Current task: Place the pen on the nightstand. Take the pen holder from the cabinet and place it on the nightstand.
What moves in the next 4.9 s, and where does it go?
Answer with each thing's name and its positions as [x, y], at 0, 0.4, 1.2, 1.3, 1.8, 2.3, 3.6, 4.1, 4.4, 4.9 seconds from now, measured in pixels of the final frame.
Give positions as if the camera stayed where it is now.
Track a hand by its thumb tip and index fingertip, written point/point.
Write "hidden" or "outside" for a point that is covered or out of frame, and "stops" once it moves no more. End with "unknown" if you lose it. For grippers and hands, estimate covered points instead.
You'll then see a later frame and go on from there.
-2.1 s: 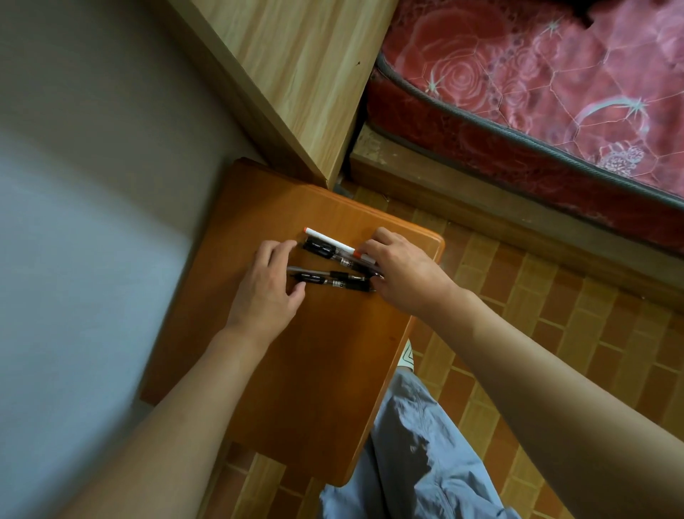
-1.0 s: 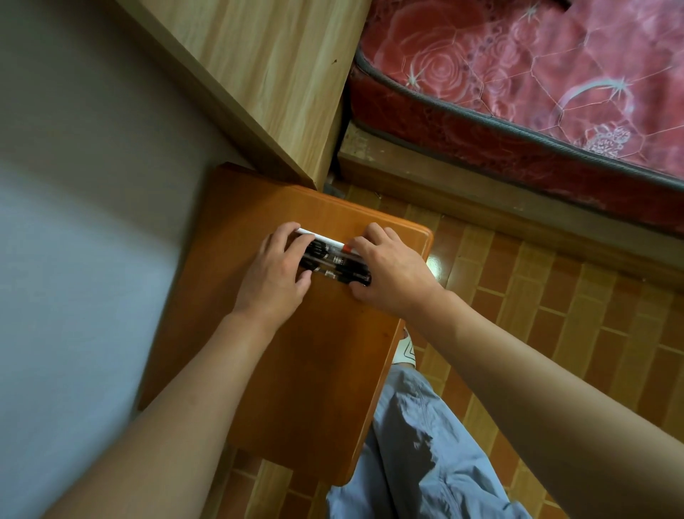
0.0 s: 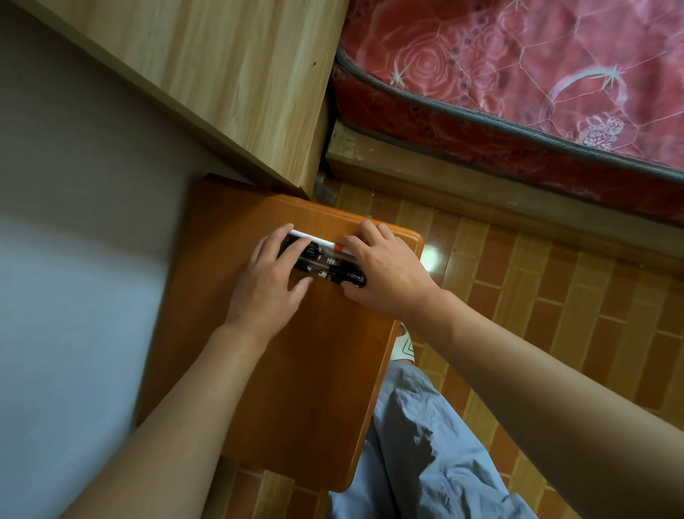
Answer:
bunch of black and white pens: [326, 258] [331, 274] [331, 274] [331, 274] [331, 274] hidden hidden hidden hidden hidden
left hand: [309, 280]/[304, 239] [295, 274]/[290, 236] outside/[334, 458] outside unknown
right hand: [341, 281]/[340, 239] [342, 283]/[344, 239] outside outside unknown

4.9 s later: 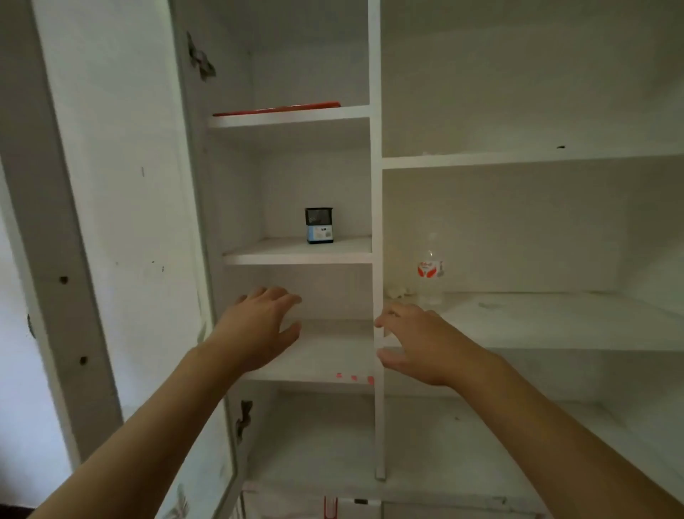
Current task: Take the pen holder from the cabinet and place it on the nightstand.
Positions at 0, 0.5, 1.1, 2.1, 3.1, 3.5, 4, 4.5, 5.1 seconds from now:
black mesh pen holder with blue label: [320, 225] [320, 225] [316, 226] [322, 228] [319, 232] [319, 233] [313, 323] outside hidden
left hand: [303, 321]/[302, 294] [301, 262]/[299, 244] [289, 246]/[290, 245] [275, 240]/[274, 235] [274, 241]/[272, 240] [278, 252]/[268, 248] [271, 347]/[248, 335] outside unknown
right hand: [377, 347]/[375, 317] [342, 266]/[337, 243] [311, 220]/[312, 208] [299, 217]/[303, 206] [300, 211]/[295, 208] [302, 211]/[296, 210] [302, 303]/[292, 296] outside unknown

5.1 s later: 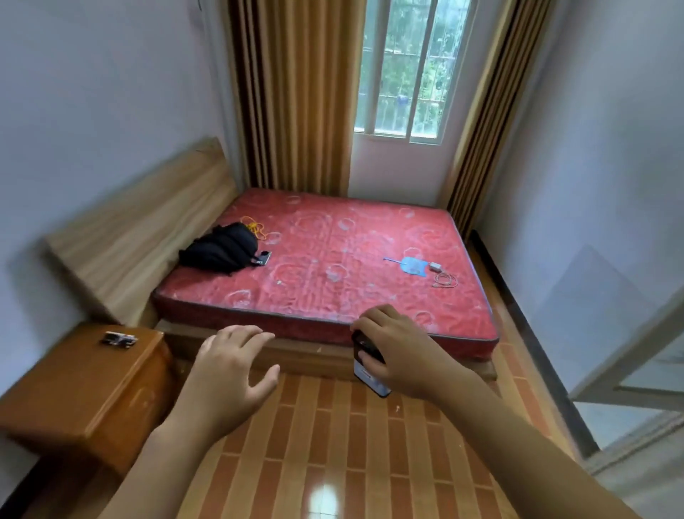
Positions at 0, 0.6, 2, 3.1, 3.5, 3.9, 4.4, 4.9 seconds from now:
black mesh pen holder with blue label: [371, 365] [228, 335] [38, 305] [70, 301] [86, 328] [87, 334] [86, 338] [82, 333]
left hand: [276, 366]/[271, 337] [105, 362]/[99, 349] outside outside [20, 340]/[15, 340] [39, 356]/[33, 358] [40, 364]/[32, 364] [32, 355]/[23, 354]
right hand: [360, 349]/[356, 332] [202, 322]/[194, 307] outside [39, 284]/[43, 284] [58, 315]/[61, 315] [61, 323]/[65, 322] [63, 333]/[63, 327] [64, 328]/[64, 321]

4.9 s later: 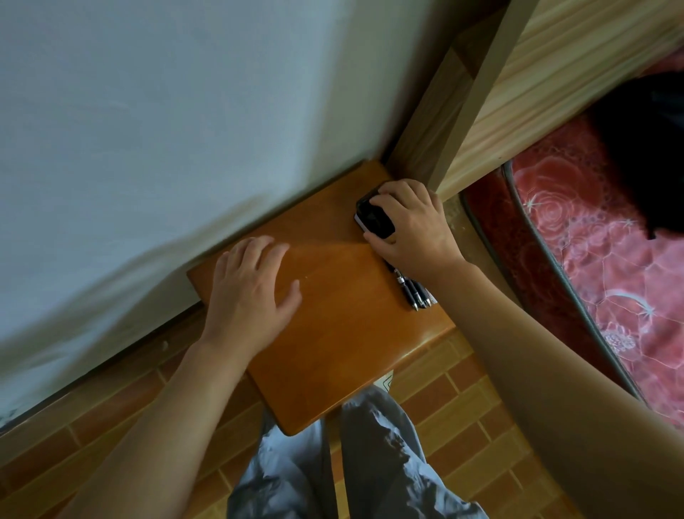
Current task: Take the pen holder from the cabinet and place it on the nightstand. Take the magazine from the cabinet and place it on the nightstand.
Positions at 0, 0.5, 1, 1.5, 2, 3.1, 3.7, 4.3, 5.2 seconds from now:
left hand: [296, 280]/[284, 247] [334, 333]/[315, 280] [510, 418]/[481, 267] unknown
right hand: [368, 232]/[374, 201] [432, 344]/[438, 292] outside unknown

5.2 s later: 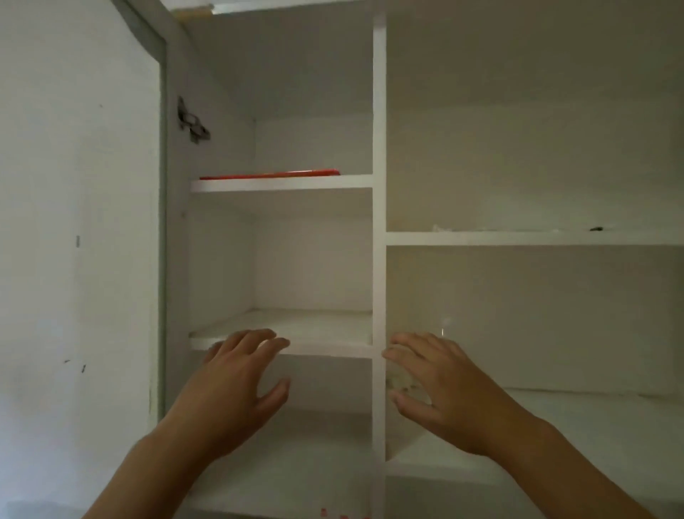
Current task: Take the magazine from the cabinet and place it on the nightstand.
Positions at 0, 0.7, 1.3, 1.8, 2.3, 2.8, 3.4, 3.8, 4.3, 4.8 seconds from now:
magazine with red and white cover: [271, 174] [271, 174] [271, 174] [272, 174] [287, 174] [284, 177] [285, 180] [281, 186] [282, 190] [287, 191]
left hand: [290, 378]/[291, 338] [262, 230]/[260, 199] [261, 216]/[259, 186] [267, 202]/[263, 169] [278, 194]/[276, 160] [277, 201]/[274, 165] [280, 207]/[269, 169] [277, 188]/[265, 179] [271, 194]/[262, 174] [260, 196]/[247, 174]
right hand: [391, 389]/[380, 351] [330, 206]/[327, 177] [319, 190]/[320, 183] [315, 183]/[313, 171] [317, 187]/[323, 180] [331, 199]/[331, 181] [315, 159]/[322, 168] [305, 174]/[319, 187] [297, 168]/[318, 182] [299, 184]/[319, 185]

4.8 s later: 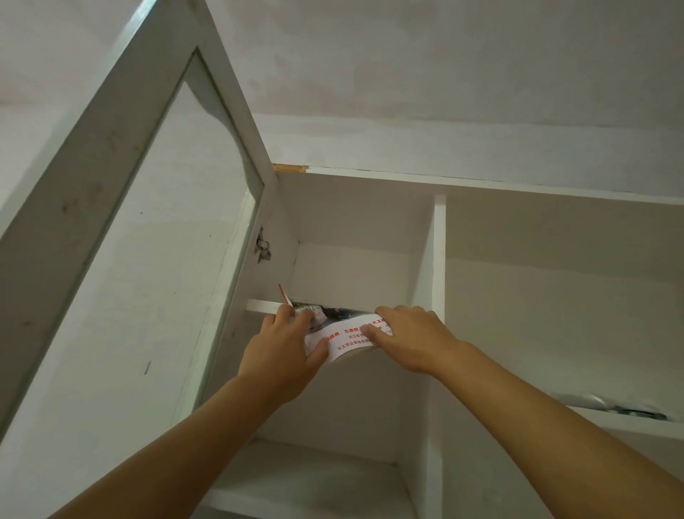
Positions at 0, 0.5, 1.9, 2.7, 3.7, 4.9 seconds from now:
magazine with red and white cover: [340, 324] [342, 320] outside outside hidden hidden
left hand: [328, 334]/[314, 308] [324, 334]/[309, 306] outside/[322, 518] outside unknown
right hand: [364, 326]/[377, 327] [364, 336]/[381, 316] outside/[401, 514] outside unknown

